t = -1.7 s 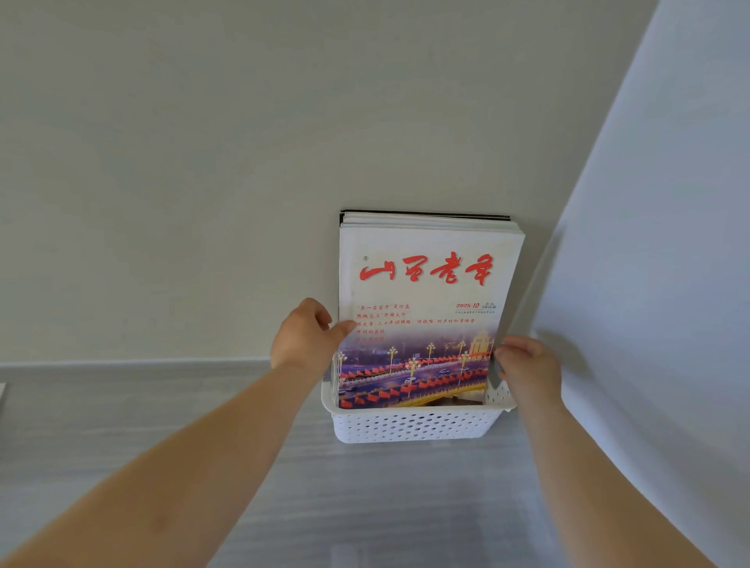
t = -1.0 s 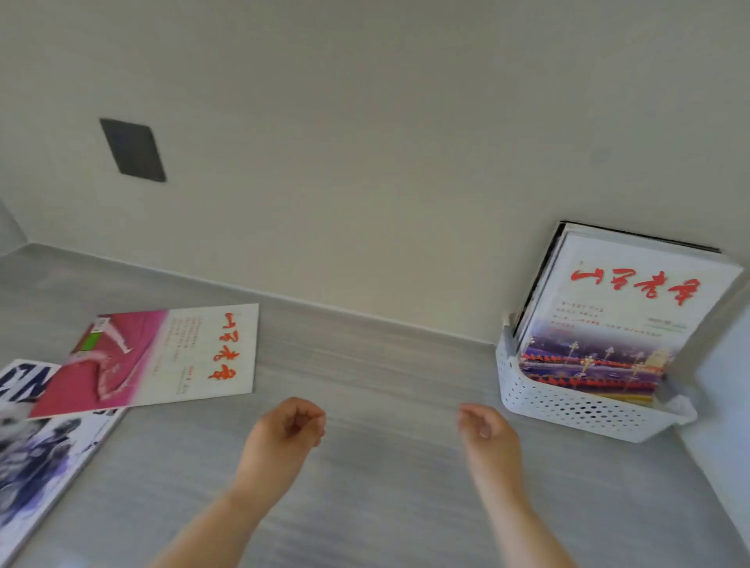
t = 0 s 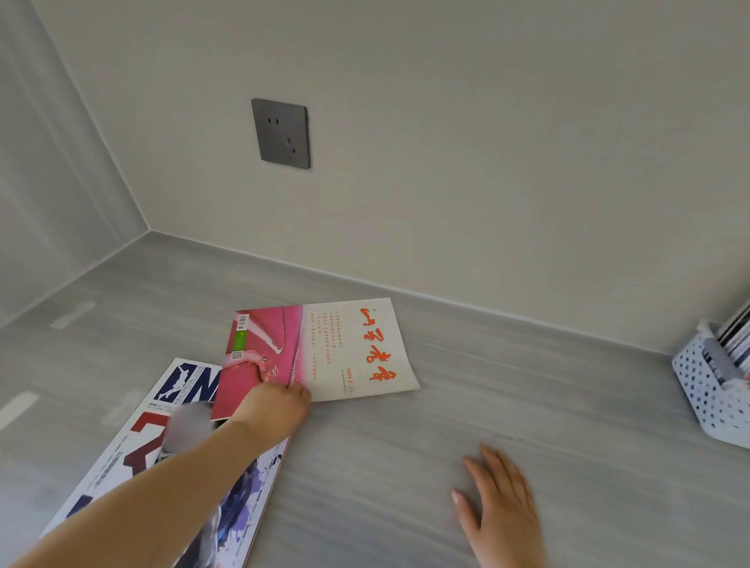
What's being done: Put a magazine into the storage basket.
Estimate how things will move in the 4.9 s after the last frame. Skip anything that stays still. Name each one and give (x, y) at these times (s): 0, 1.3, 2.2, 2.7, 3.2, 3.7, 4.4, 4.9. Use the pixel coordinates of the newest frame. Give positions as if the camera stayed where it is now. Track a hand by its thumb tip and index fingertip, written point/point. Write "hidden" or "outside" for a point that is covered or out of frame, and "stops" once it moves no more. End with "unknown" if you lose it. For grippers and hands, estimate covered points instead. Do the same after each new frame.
pink and white magazine: (314, 355) (548, 446) outside outside outside outside outside outside
NBA magazine: (170, 445) (170, 445) (170, 445) (170, 445) (170, 445) (170, 445) (170, 445) (182, 472)
left hand: (285, 397)/(294, 383) (465, 429)/(467, 409) outside outside outside outside (407, 515)/(432, 528) (206, 521)/(200, 492)
right hand: (454, 462)/(458, 477) (709, 460)/(713, 442) outside outside outside outside (659, 468)/(641, 432) (458, 547)/(460, 528)

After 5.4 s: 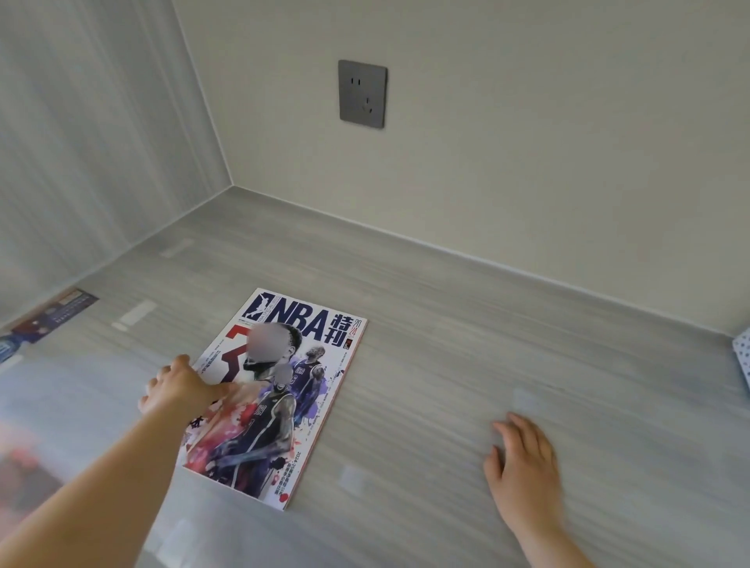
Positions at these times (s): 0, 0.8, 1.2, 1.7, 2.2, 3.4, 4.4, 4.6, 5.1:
NBA magazine: (267, 392) (325, 369) (555, 369) outside outside outside outside outside outside
white perforated storage basket: (743, 357) (743, 357) (743, 357) (743, 357) (743, 357) outside outside outside outside
left hand: (237, 385)/(185, 361) (267, 348)/(275, 326) (437, 340)/(452, 322) outside outside outside outside outside outside
right hand: (493, 450)/(495, 440) (487, 430)/(496, 402) (595, 386)/(585, 367) outside outside outside outside outside outside

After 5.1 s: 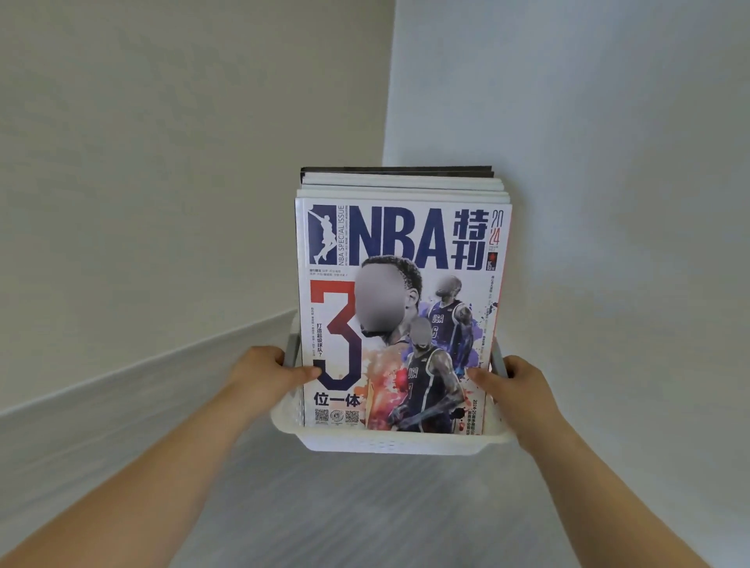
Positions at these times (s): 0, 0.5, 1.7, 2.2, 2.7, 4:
NBA magazine: (398, 319) (529, 458) (564, 452) (561, 446) (558, 443) (586, 422)
white perforated storage basket: (393, 440) outside (468, 545) (467, 537) (462, 536) (496, 500)
left hand: (317, 368)/(280, 376) (412, 469)/(381, 469) (455, 431)/(436, 405) (479, 453)/(474, 374) (437, 426)/(452, 426) (465, 421)/(455, 405)
right hand: (467, 365)/(479, 374) (598, 559)/outside (608, 544)/(626, 560) (582, 523)/(628, 478) outside/(622, 544) (644, 548)/(628, 513)

